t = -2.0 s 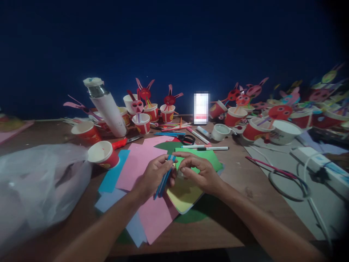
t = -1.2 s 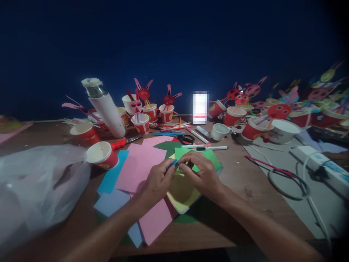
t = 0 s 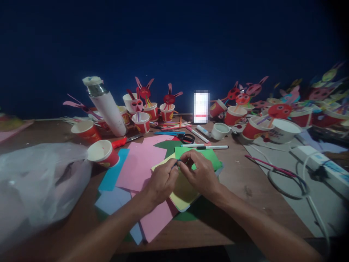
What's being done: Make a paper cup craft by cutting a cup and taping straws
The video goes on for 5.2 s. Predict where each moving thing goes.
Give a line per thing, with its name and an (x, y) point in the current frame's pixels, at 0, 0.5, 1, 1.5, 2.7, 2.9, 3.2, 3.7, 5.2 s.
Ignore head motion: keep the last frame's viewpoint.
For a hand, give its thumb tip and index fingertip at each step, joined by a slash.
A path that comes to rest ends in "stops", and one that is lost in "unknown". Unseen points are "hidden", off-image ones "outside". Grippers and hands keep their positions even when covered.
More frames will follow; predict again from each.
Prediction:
left hand: (176, 166)/(180, 172) (175, 165)/(176, 172) (174, 164)/(176, 168) (172, 162)/(172, 169) (172, 162)/(172, 169) stops
right hand: (181, 162)/(181, 162) (179, 164)/(180, 159) (180, 163)/(176, 155) (179, 165)/(175, 155) (181, 163)/(176, 158) (182, 164)/(175, 156) (182, 164)/(176, 158) (180, 164)/(176, 160) (177, 167)/(172, 159)

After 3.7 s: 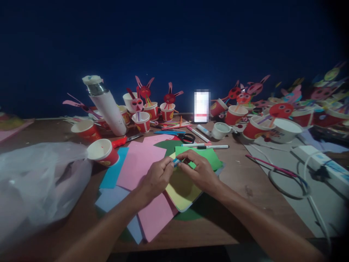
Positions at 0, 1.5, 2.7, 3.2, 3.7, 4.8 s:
bundle of blue straws: (175, 163) (174, 163) (166, 175) (163, 179) (160, 184) (170, 167)
left hand: (173, 163)/(172, 173) (173, 163)/(172, 171) (175, 165)/(172, 173) (172, 171)/(173, 180) (173, 176)/(169, 186) (175, 168)/(181, 160)
right hand: (181, 163)/(177, 160) (177, 167)/(173, 159) (181, 166)/(174, 160) (178, 172)/(171, 168) (179, 177)/(171, 175) (179, 166)/(174, 163)

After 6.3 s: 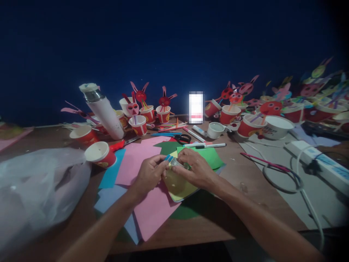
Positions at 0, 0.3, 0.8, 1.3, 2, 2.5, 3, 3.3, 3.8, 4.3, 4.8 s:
bundle of blue straws: (165, 161) (168, 162) (165, 169) (167, 169) (165, 169) (163, 176) (162, 180) (162, 181) (162, 182) (167, 169) (170, 162)
roll of clear tape: (176, 165) (179, 165) (179, 164) (180, 164) (179, 168) (181, 168) (182, 170) (182, 171) (183, 170) (182, 166) (179, 166)
left hand: (169, 161)/(170, 166) (170, 162)/(170, 166) (171, 163)/(171, 168) (171, 163)/(170, 171) (169, 164)/(167, 172) (171, 167)/(169, 177) (173, 169)/(171, 180) (172, 169)/(171, 179) (173, 169)/(176, 171) (173, 169)/(176, 161) (169, 165)/(174, 160)
right hand: (174, 167)/(182, 170) (176, 165)/(185, 170) (177, 164)/(175, 158) (178, 165)/(172, 160) (176, 171)/(170, 163) (177, 171)/(172, 166) (177, 176)/(168, 166) (178, 175)/(170, 167) (177, 174)/(172, 168) (178, 166)/(173, 160) (174, 166)/(173, 155)

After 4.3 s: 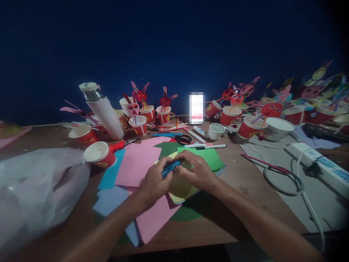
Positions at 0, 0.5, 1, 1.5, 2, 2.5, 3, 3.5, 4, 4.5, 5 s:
bundle of blue straws: (167, 170) (170, 163) (169, 163) (169, 161) (169, 162) (171, 165) (171, 167) (168, 166) (163, 173) (160, 182) (162, 188)
roll of clear tape: (182, 167) (179, 168) (177, 167) (181, 169) (180, 169) (181, 168) (181, 169) (181, 171) (179, 169) (180, 173) (182, 174)
left hand: (173, 170)/(176, 162) (169, 166)/(174, 161) (168, 165)/(173, 157) (171, 164)/(173, 158) (173, 162)/(171, 167) (173, 163)/(172, 168) (176, 168)/(177, 168) (173, 167)/(172, 172) (170, 166)/(168, 174) (172, 173)/(170, 179) (173, 179)/(172, 185)
right hand: (179, 167)/(174, 161) (174, 167)/(173, 156) (174, 167)/(173, 163) (178, 162)/(177, 165) (178, 165)/(175, 164) (178, 165)/(174, 165) (179, 164)/(175, 166) (176, 165)/(174, 165) (179, 169)/(176, 164) (179, 172)/(173, 166) (181, 176)/(169, 167)

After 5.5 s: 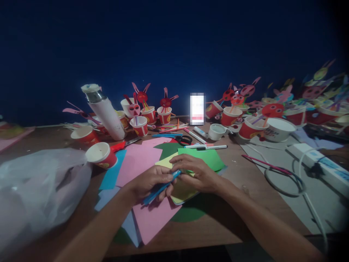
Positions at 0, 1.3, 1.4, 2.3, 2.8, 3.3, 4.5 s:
bundle of blue straws: (161, 188) (167, 162) (167, 162) (160, 177) (161, 180) (168, 164) (170, 163)
roll of clear tape: (184, 175) (177, 168) stops
left hand: (173, 176)/(175, 183) (170, 165)/(172, 161) (170, 164)/(172, 161) (170, 164)/(172, 160) (172, 168)/(174, 157) (172, 166)/(171, 157) (171, 165)/(176, 157)
right hand: (181, 175)/(171, 173) (174, 174)/(173, 161) (174, 173)/(173, 162) (175, 169)/(176, 159) (176, 170)/(173, 160) (176, 168)/(175, 161) (175, 167)/(177, 164)

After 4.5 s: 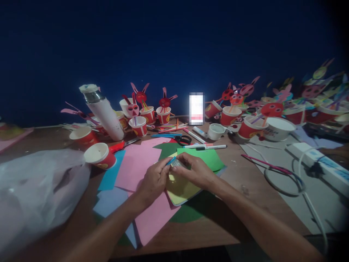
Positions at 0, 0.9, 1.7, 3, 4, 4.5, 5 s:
bundle of blue straws: (169, 164) (168, 170) (160, 174) (168, 165) (167, 164) (163, 179) (165, 165)
left hand: (170, 166)/(174, 157) (171, 165)/(175, 158) (168, 167)/(171, 165) (170, 166)/(169, 162) (170, 165)/(174, 161) (171, 166)/(174, 164) (170, 164)/(169, 164)
right hand: (174, 168)/(176, 164) (175, 165)/(177, 163) (174, 170)/(173, 161) (174, 170)/(174, 158) (173, 167)/(176, 159) (173, 167)/(176, 160) (174, 167)/(173, 156)

